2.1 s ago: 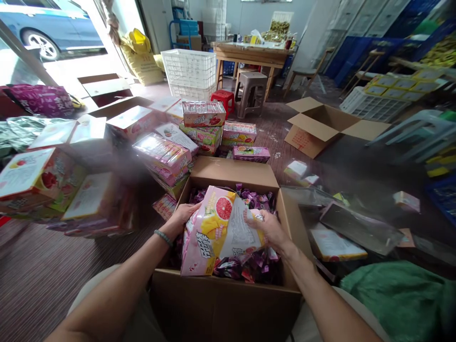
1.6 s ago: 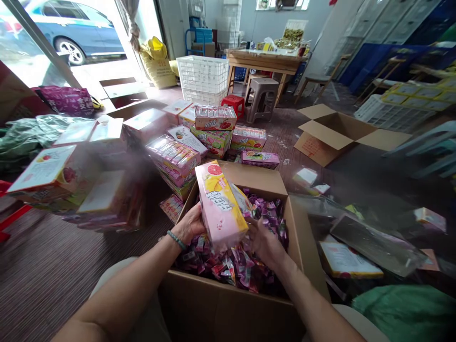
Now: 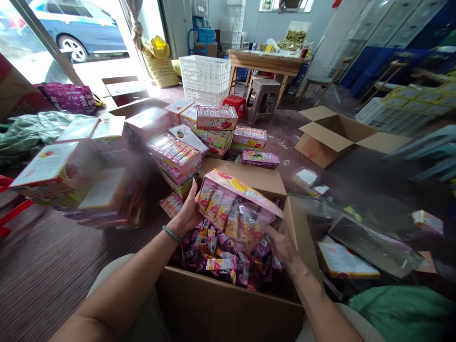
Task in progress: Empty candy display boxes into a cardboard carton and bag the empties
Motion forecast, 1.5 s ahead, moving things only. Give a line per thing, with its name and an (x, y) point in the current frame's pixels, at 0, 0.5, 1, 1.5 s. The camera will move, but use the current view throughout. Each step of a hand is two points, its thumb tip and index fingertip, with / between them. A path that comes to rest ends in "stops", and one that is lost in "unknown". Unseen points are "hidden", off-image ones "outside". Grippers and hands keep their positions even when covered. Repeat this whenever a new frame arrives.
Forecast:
pink and yellow candy display box: (237, 204) (243, 200) (245, 202) (253, 200)
left hand: (193, 179)/(215, 182) (201, 176)/(217, 174) (205, 183)/(220, 183) (201, 178)/(224, 180)

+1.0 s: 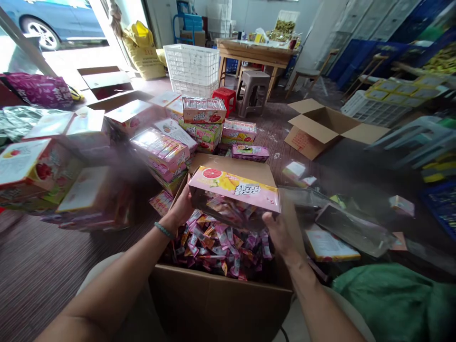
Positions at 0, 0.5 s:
right hand: (270, 207)/(266, 193) (279, 204)/(269, 188)

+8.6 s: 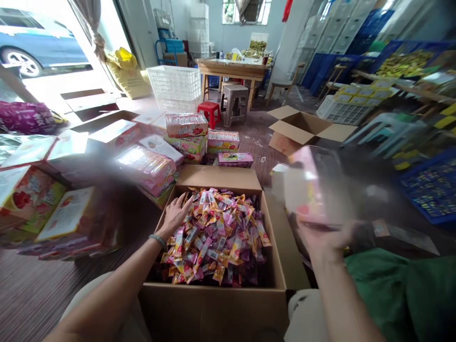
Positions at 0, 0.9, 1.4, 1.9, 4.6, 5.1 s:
pink and yellow candy display box: (318, 185) (308, 207) stops
pink and yellow candy display box: (146, 167) (146, 167) (142, 162) (148, 172) (213, 230) (213, 217)
left hand: (196, 201)/(195, 196) (258, 234)/(254, 237) (173, 147)/(147, 150) (152, 168)/(140, 159) unknown
right hand: (358, 216)/(329, 205) (288, 201)/(282, 204) (268, 206)/(264, 204) (262, 205)/(259, 205) (248, 201)/(250, 208) (254, 199)/(251, 202)

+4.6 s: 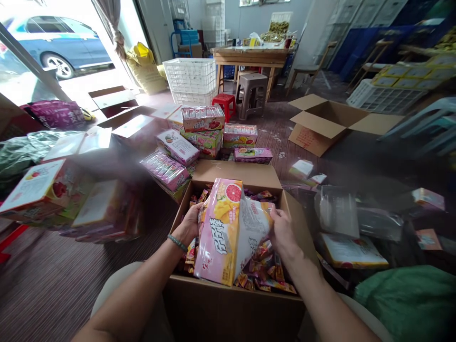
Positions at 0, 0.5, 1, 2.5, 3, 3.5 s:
pink and yellow candy display box: (229, 231) (231, 218) (232, 201) (246, 198) (248, 194) (361, 199)
right hand: (268, 202)/(270, 210) (277, 202)/(272, 204) (245, 218)/(270, 202) (290, 208)/(290, 185) (290, 212)/(294, 184) (413, 224)/(365, 208)

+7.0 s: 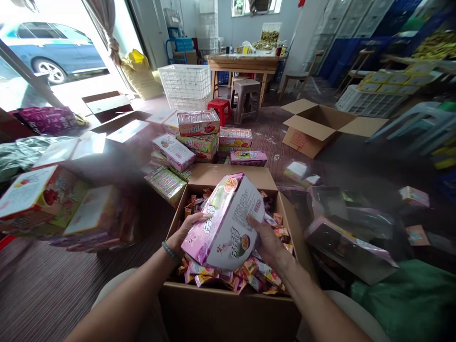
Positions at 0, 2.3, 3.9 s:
purple candy display box: (224, 222) (224, 206) (259, 188)
right hand: (246, 217)/(241, 215) (266, 205)/(266, 200) (287, 217)/(307, 190)

